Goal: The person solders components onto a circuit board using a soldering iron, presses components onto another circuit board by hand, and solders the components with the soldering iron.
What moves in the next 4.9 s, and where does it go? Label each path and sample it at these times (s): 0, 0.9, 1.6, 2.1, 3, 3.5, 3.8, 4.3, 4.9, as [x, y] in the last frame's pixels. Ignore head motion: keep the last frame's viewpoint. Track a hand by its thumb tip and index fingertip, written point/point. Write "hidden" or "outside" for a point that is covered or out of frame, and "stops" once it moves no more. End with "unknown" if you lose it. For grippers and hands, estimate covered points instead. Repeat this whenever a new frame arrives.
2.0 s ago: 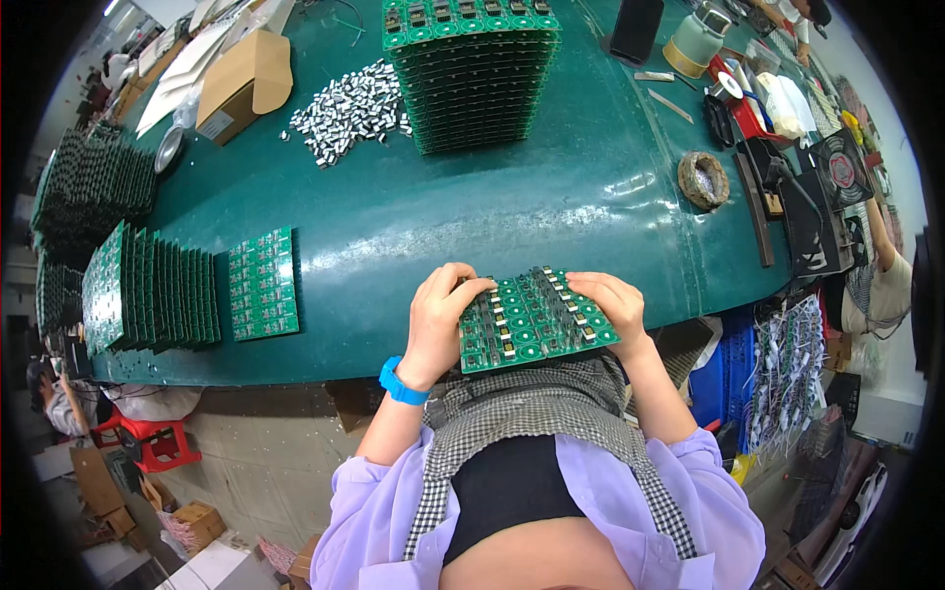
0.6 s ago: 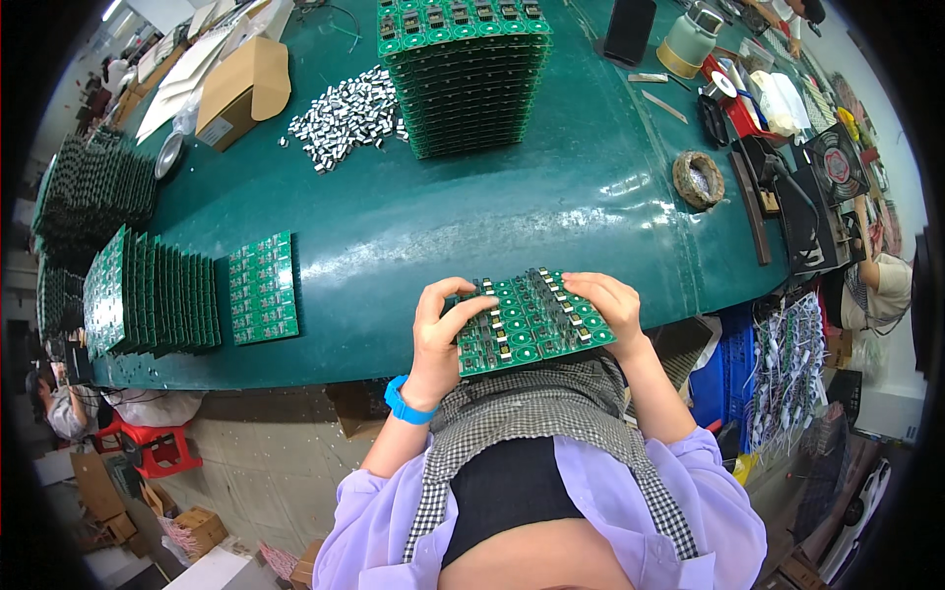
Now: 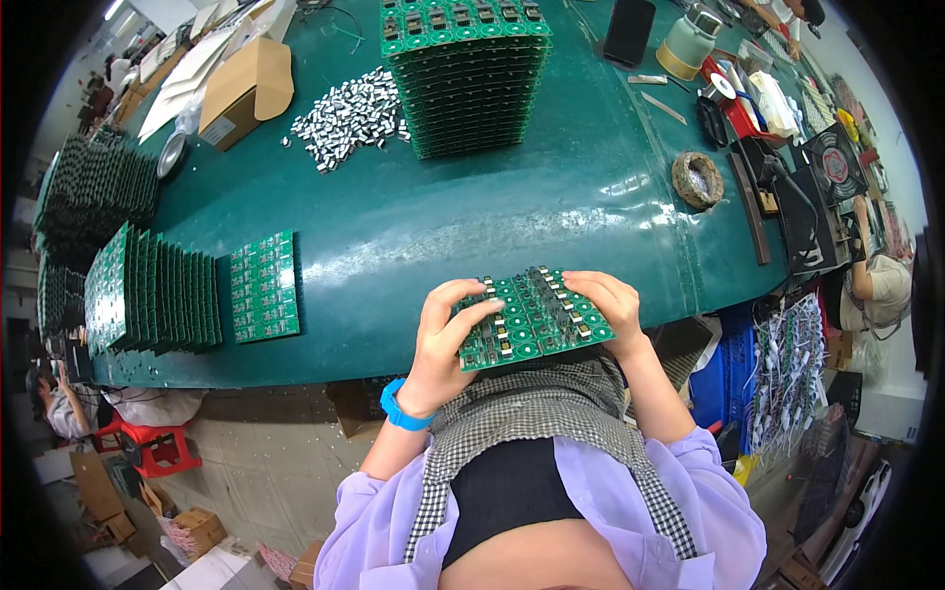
left hand: [491, 343]/[498, 313] [502, 362]/[501, 341] [477, 310]/[484, 280] [470, 309]/[484, 281] [469, 306]/[480, 275] [465, 316]/[464, 284] [467, 318]/[463, 287] [445, 293]/[460, 308] [449, 300]/[465, 322]
right hand: [575, 294]/[569, 282] [576, 293]/[571, 281] [576, 295]/[573, 283] [576, 297]/[574, 282] [578, 296]/[576, 284] [589, 292]/[594, 283] [589, 289]/[591, 283] [585, 287]/[576, 281] [510, 272]/[513, 250]

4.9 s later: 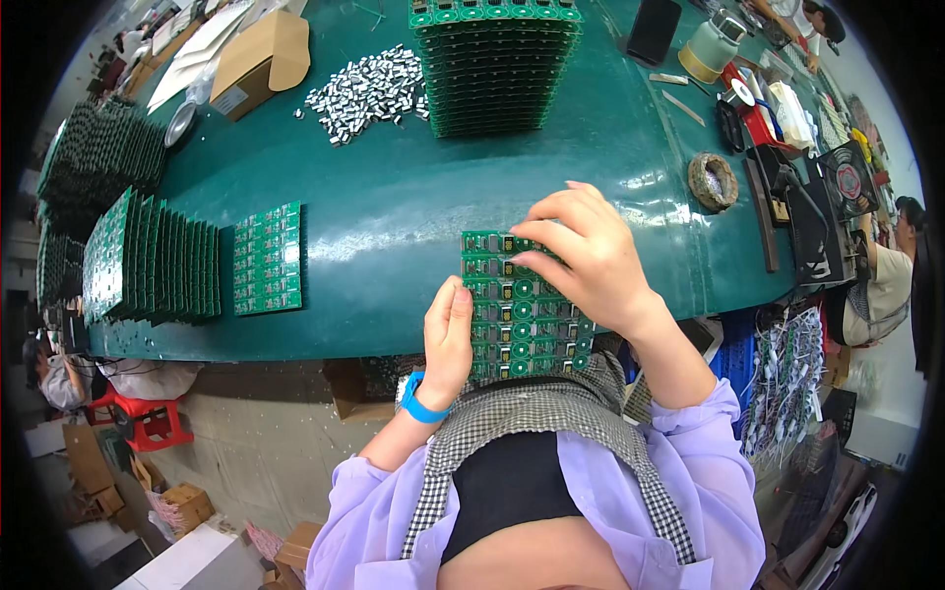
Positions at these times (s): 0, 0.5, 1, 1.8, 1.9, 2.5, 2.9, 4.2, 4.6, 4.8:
green circuit board panel: [529, 305] [520, 294] [515, 291] [512, 285] [513, 286] [473, 261] [481, 268] [499, 289] [500, 283] [507, 288]
left hand: [460, 281]/[474, 305] [452, 273]/[467, 298] [444, 271]/[468, 276] [439, 269]/[461, 270] [437, 270]/[460, 272] [394, 254]/[426, 248] [401, 262]/[423, 253] [427, 274]/[450, 282] stops
right hand: [526, 256]/[531, 234] [537, 243]/[537, 217] [513, 262]/[511, 244] [501, 277]/[497, 262] [500, 281]/[497, 263] outside outside/[449, 574] [506, 320]/[501, 298] [494, 309]/[493, 291] [501, 307]/[501, 286]

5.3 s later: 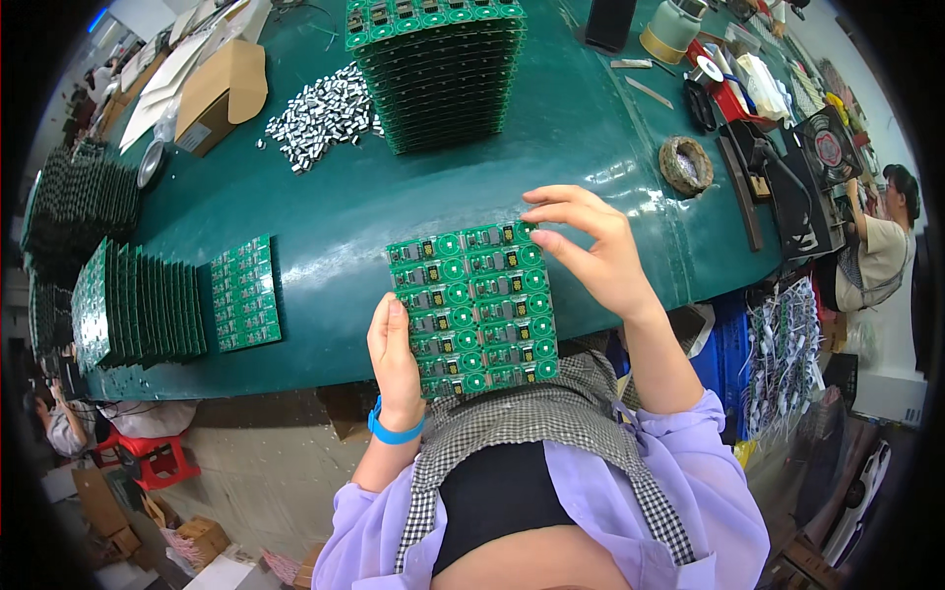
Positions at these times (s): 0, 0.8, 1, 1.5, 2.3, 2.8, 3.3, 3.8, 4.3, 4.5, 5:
green circuit board panel: [472, 310] [474, 312] [474, 313] [468, 308] [459, 303] [451, 294] [452, 293] [447, 291] [474, 306] [486, 308] [482, 302]
left hand: [393, 297]/[417, 306] [395, 302]/[416, 313] [393, 300]/[416, 310] [390, 299]/[415, 306] [383, 296]/[407, 291] [373, 288]/[398, 297] [374, 288]/[400, 298] [370, 288]/[395, 292] [396, 290]/[420, 291] [403, 293]/[424, 294] [395, 283]/[433, 302]
right hand: [538, 237]/[531, 216] [526, 272]/[525, 254] [519, 273]/[522, 256] [536, 269]/[529, 246] [532, 292]/[524, 271] [518, 323]/[523, 315] [512, 327]/[527, 317] [516, 341]/[525, 326] [546, 304]/[538, 294] [549, 291]/[545, 284] unknown

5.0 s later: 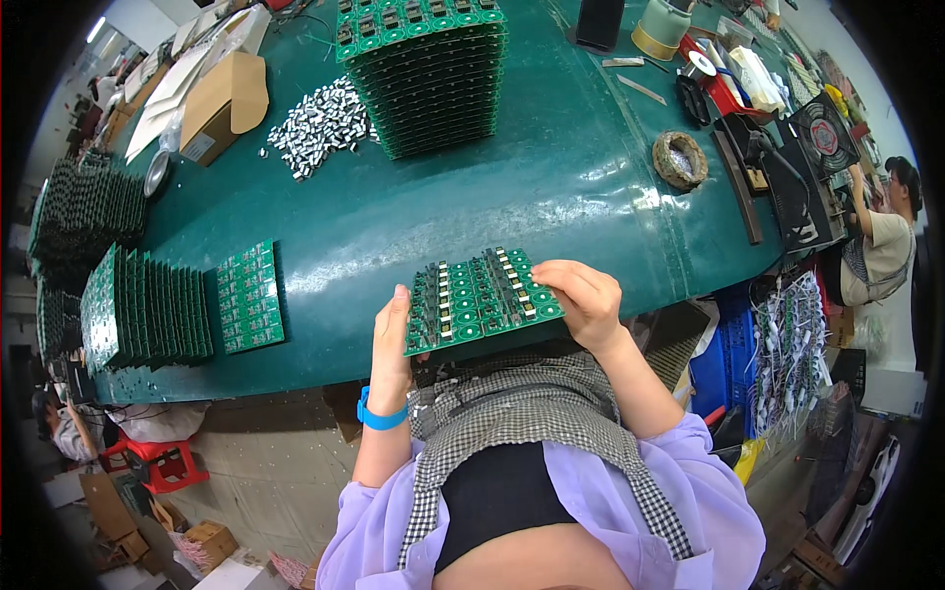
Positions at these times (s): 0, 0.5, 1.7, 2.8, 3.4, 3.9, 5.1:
left hand: [392, 284]/[431, 302] [412, 330]/[407, 305] [407, 327]/[407, 308] [408, 330]/[407, 311] [407, 331]/[408, 309] [414, 342]/[414, 324] [414, 348]/[416, 332]

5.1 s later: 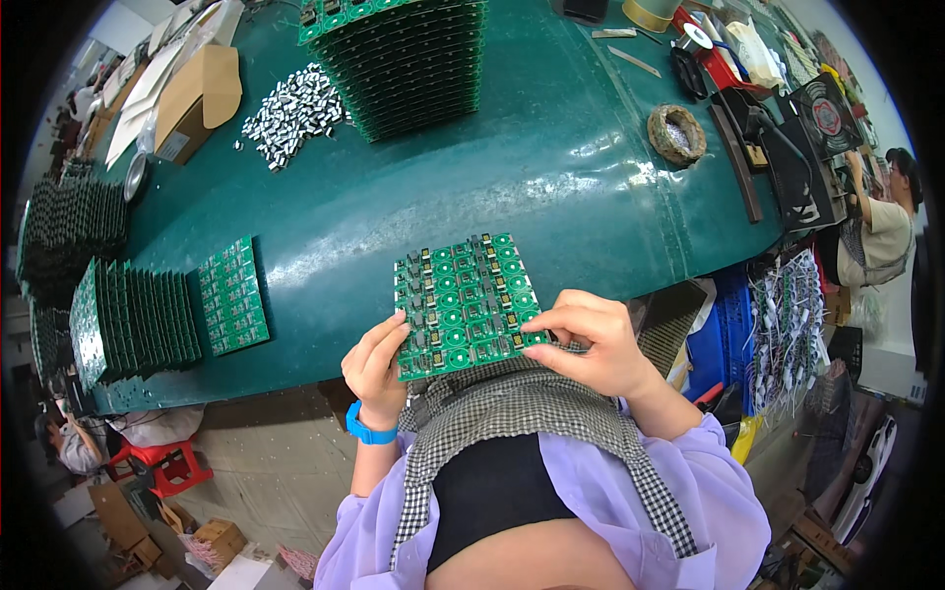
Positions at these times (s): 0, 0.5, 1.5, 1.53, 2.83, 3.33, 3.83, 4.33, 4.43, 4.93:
green circuit board panel: [467, 305] [469, 302] [482, 313] [482, 312] [479, 264] stops
thin solder wire: hidden hidden hidden hidden hidden hidden [520, 374] [423, 395] [455, 384] [368, 336]
left hand: [402, 338]/[402, 323] [402, 335]/[403, 322] [421, 346]/[419, 338] [421, 346]/[420, 338] [404, 269]/[398, 274] [507, 364]/[510, 345] [407, 417]/[409, 409] [303, 447]/[295, 431] [388, 412]/[372, 364] [477, 348]/[489, 350]
right hand: [531, 350]/[529, 327] [541, 305]/[536, 285] [533, 318]/[528, 300] [531, 321]/[525, 303] [574, 321]/[571, 312] [559, 357]/[565, 343] [625, 366]/[623, 362] [648, 333]/[647, 323] [567, 365]/[566, 354] [574, 288]/[574, 278]

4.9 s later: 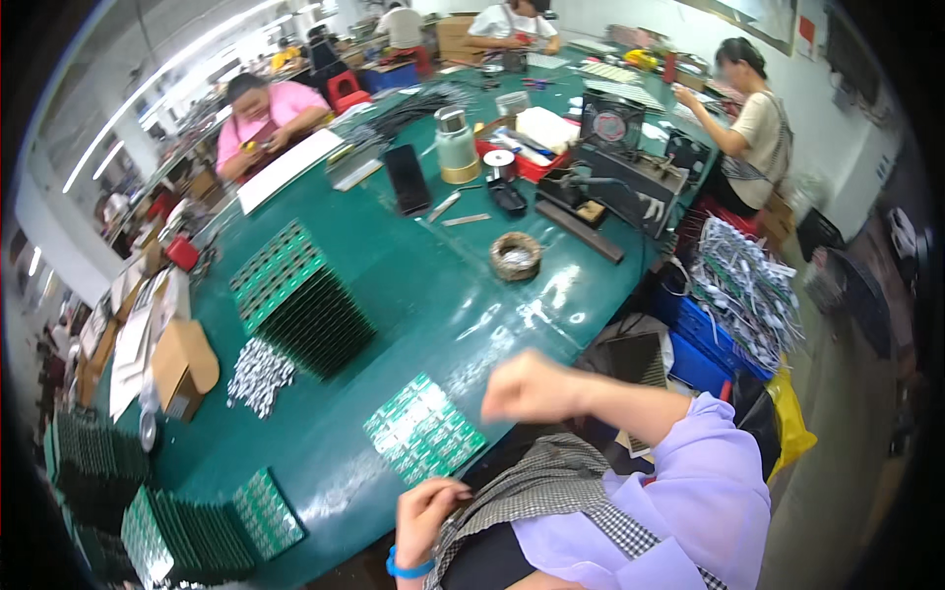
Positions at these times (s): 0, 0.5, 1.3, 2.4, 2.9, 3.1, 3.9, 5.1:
soldering iron: [602, 186] [613, 188] [499, 397] [493, 405] [501, 394] [538, 350] [638, 296] [507, 410]
thin solder wire: [373, 510] [308, 493] [419, 398] [425, 397] hidden hidden hidden [434, 407]
left hand: [453, 490]/[463, 488] [307, 506]/[304, 501] [418, 409]/[412, 405] [423, 407]/[418, 403] [422, 409]/[416, 403] [420, 424]/[416, 417] [434, 426]/[427, 421] [431, 419]/[427, 414]
right hand: [495, 417]/[492, 410] [603, 163]/[601, 176] [483, 396]/[477, 384] [478, 408]/[471, 395] [488, 395]/[480, 378] [532, 348]/[526, 328] [616, 282]/[612, 280] [488, 414]/[482, 402]

